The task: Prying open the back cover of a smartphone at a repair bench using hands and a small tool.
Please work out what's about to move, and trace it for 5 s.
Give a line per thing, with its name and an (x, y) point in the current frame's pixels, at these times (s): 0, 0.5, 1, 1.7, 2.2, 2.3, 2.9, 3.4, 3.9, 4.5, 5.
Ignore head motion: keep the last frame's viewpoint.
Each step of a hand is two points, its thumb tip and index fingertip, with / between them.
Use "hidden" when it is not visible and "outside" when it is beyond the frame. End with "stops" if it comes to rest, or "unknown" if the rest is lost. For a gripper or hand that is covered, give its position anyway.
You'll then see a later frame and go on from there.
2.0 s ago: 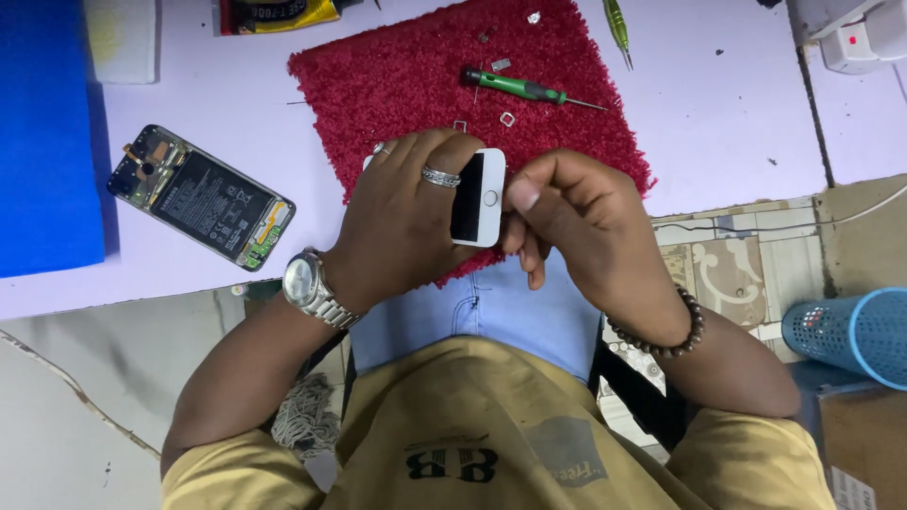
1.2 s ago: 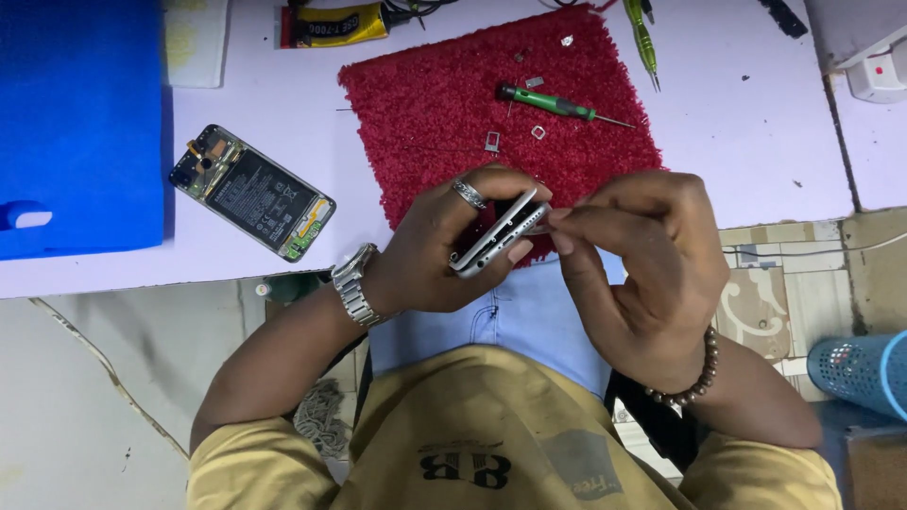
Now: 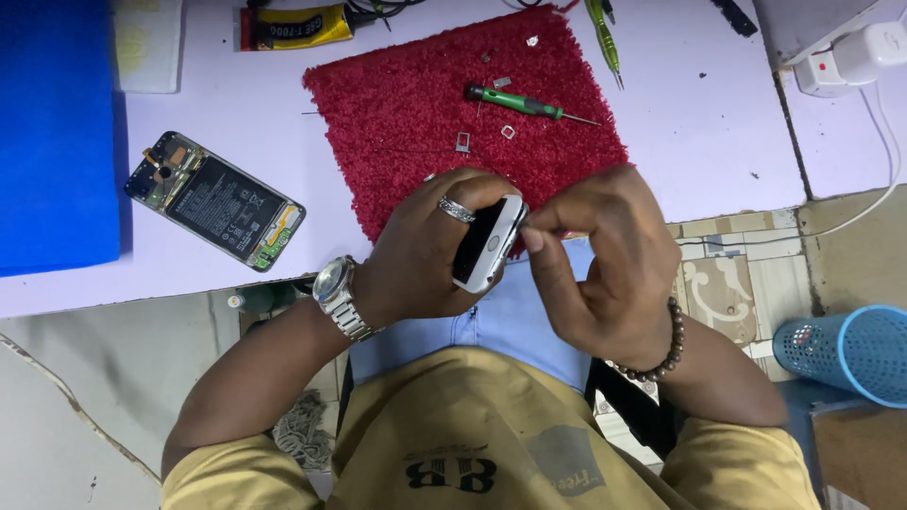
white and silver iPhone: (465, 234) (464, 236) (447, 215) (450, 216) (453, 212) stops
small thin metal pry blade: (523, 224) (527, 222) (511, 242) (506, 241) (498, 252) (500, 239) (506, 230) (496, 249) (504, 228) (496, 249) (504, 245)
left hand: (515, 244)/(516, 199) (508, 251)/(523, 206) (495, 220)/(497, 186) (504, 234)/(501, 184) (517, 239)/(499, 188) (515, 238)/(498, 179) (511, 228)/(502, 174) (513, 249)/(494, 167) (515, 234)/(498, 166) (509, 232)/(498, 169) (519, 243)/(504, 181)
right hand: (537, 228)/(539, 224) (542, 225)/(543, 223) (529, 246)/(523, 246) (522, 249)/(522, 241) (509, 263)/(505, 262) (512, 251)/(515, 245) (519, 240)/(525, 234) (513, 258)/(512, 256) (516, 240)/(520, 238) (510, 259)/(506, 263) (519, 253)/(518, 252)

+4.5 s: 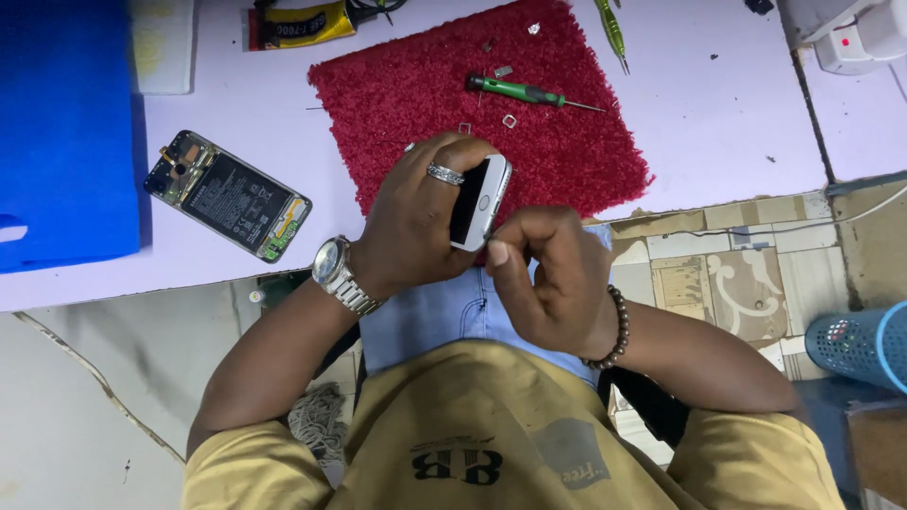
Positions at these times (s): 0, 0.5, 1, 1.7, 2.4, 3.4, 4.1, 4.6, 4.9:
white and silver iPhone: (452, 198) (453, 202) (454, 201) (457, 202) (456, 200) (454, 201) (453, 223) (409, 222) (416, 212)
small thin metal pry blade: (489, 235) (496, 231) (497, 231) (509, 206) (508, 201) (498, 223) (583, 174) (569, 179) (535, 153)
left hand: (505, 219)/(492, 156) (515, 230)/(499, 168) (512, 225)/(500, 167) (504, 220)/(499, 165) (499, 221)/(497, 163) (498, 222)/(499, 166) (490, 247)/(515, 222) (457, 244)/(440, 271) (467, 244)/(452, 262)
right hand: (501, 245)/(500, 249) (510, 238)/(510, 238) (509, 237)/(511, 236) (516, 223)/(522, 222) (522, 213)/(527, 211) (511, 233)/(515, 233) (600, 173)/(610, 175) (600, 161)/(586, 174) (553, 162)/(542, 174)

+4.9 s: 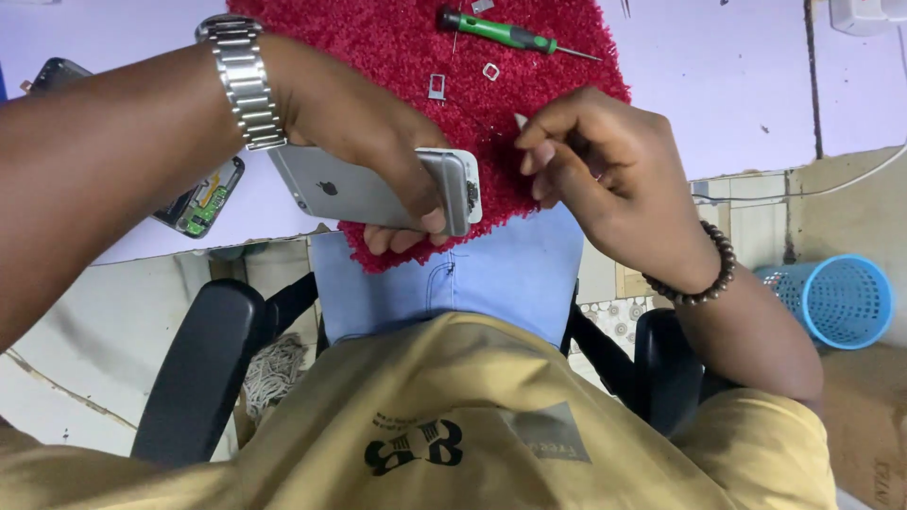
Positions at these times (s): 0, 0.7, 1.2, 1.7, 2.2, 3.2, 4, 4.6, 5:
white and silver iPhone: (374, 187) (396, 171) (391, 173) stops
small thin metal pry blade: (522, 122) hidden hidden (533, 167) (478, 184) (491, 205) stops
left hand: (437, 229)/(418, 246) (466, 209)/(492, 133) (473, 229)/(455, 130) (468, 236)/(443, 148) (462, 232)/(443, 145) (464, 236)/(446, 145) stops
right hand: (543, 135)/(528, 148) (489, 151)/(484, 164) (480, 153)/(481, 171) (517, 171)/(527, 187) (494, 197)/(488, 180) (497, 200)/(495, 207) (498, 203)/(498, 214) (500, 207)/(496, 220) (498, 211)/(495, 227)

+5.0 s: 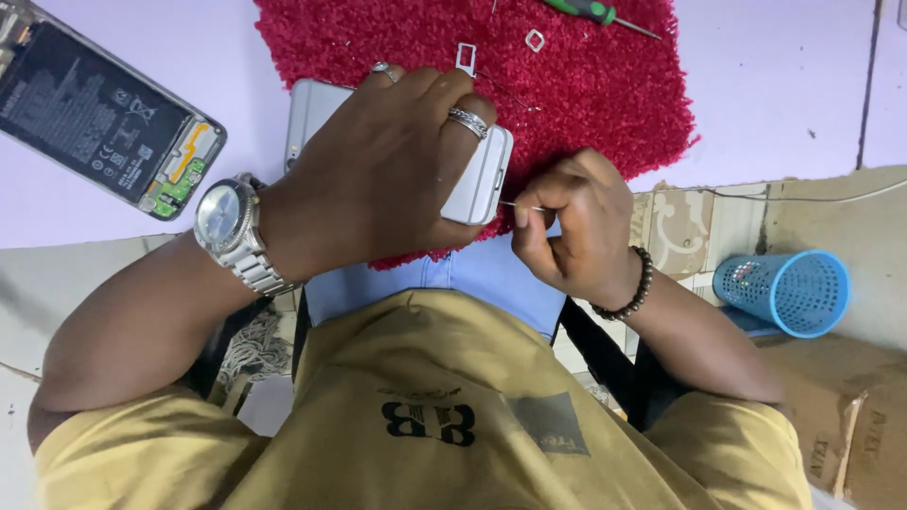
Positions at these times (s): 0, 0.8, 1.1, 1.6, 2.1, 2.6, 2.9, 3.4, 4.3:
small thin metal pry blade: (520, 205) (516, 211) (517, 209) (518, 206) (520, 205) (506, 217) (506, 216) (500, 220) (509, 204)
right hand: (527, 207)/(518, 222) (530, 210)/(521, 219) (524, 212)/(518, 218) (521, 210)/(516, 217) (531, 210)/(524, 211) (516, 219)/(511, 229) (520, 220)/(511, 231) (515, 225)/(511, 232) (523, 200)/(521, 220)

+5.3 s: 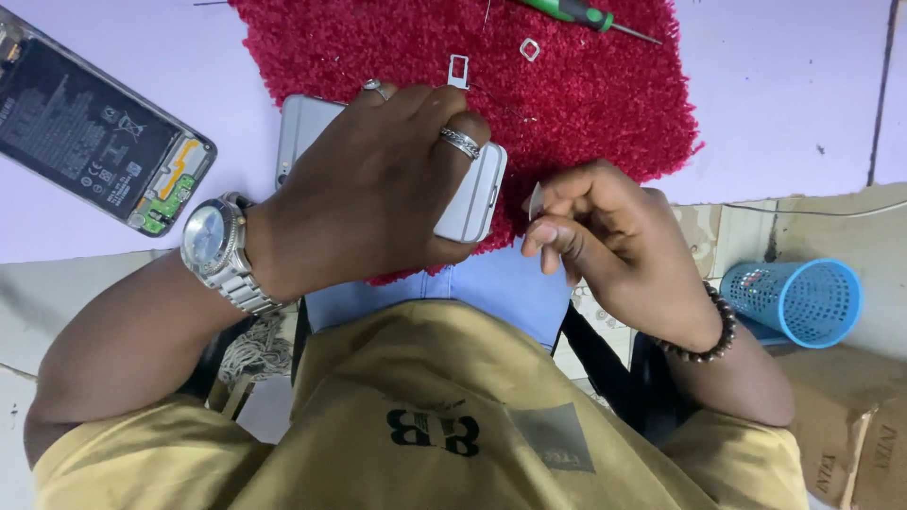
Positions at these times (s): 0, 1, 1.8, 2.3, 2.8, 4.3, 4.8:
small thin metal pry blade: (534, 200) (501, 220) (499, 224) (498, 227) (507, 237) (496, 227) (495, 228)
left hand: (467, 243)/(471, 143) (467, 249)/(473, 139) (469, 250)/(473, 142) (469, 251)/(473, 140) (480, 254)/(472, 139) (491, 250)/(470, 143) (479, 250)/(475, 137)
right hand: (541, 227)/(548, 217) (515, 220)/(511, 230) (509, 223)/(498, 231) (510, 227)/(499, 236) (521, 234)/(515, 242) (506, 230)/(500, 235) (506, 231)/(501, 237)

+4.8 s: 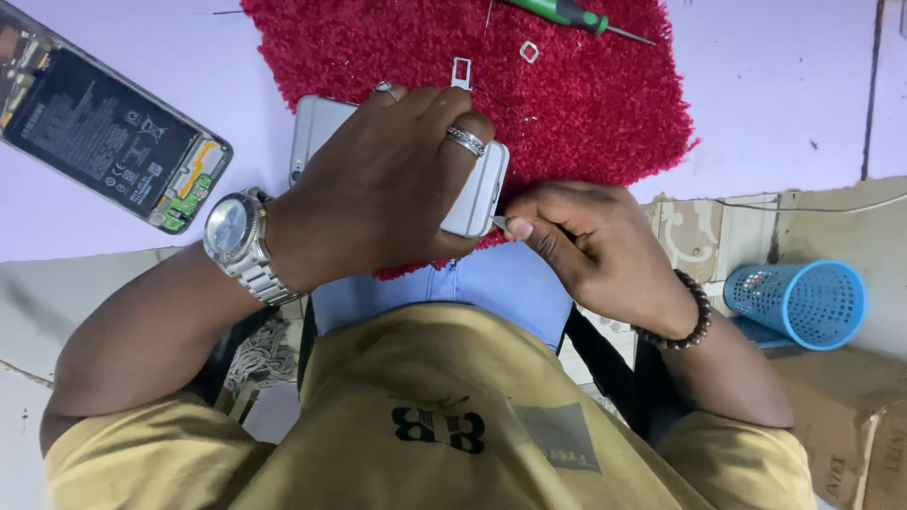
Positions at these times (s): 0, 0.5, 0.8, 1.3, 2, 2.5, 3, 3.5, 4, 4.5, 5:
right hand: (511, 225)/(506, 231) (509, 224)/(503, 233) (507, 223)/(502, 232) (505, 223)/(501, 232) (507, 226)/(503, 236) (504, 226)/(502, 240) (501, 224)/(501, 241) (500, 227)/(502, 243) (500, 229)/(506, 250) (499, 231)/(497, 245) (503, 229)/(499, 238)

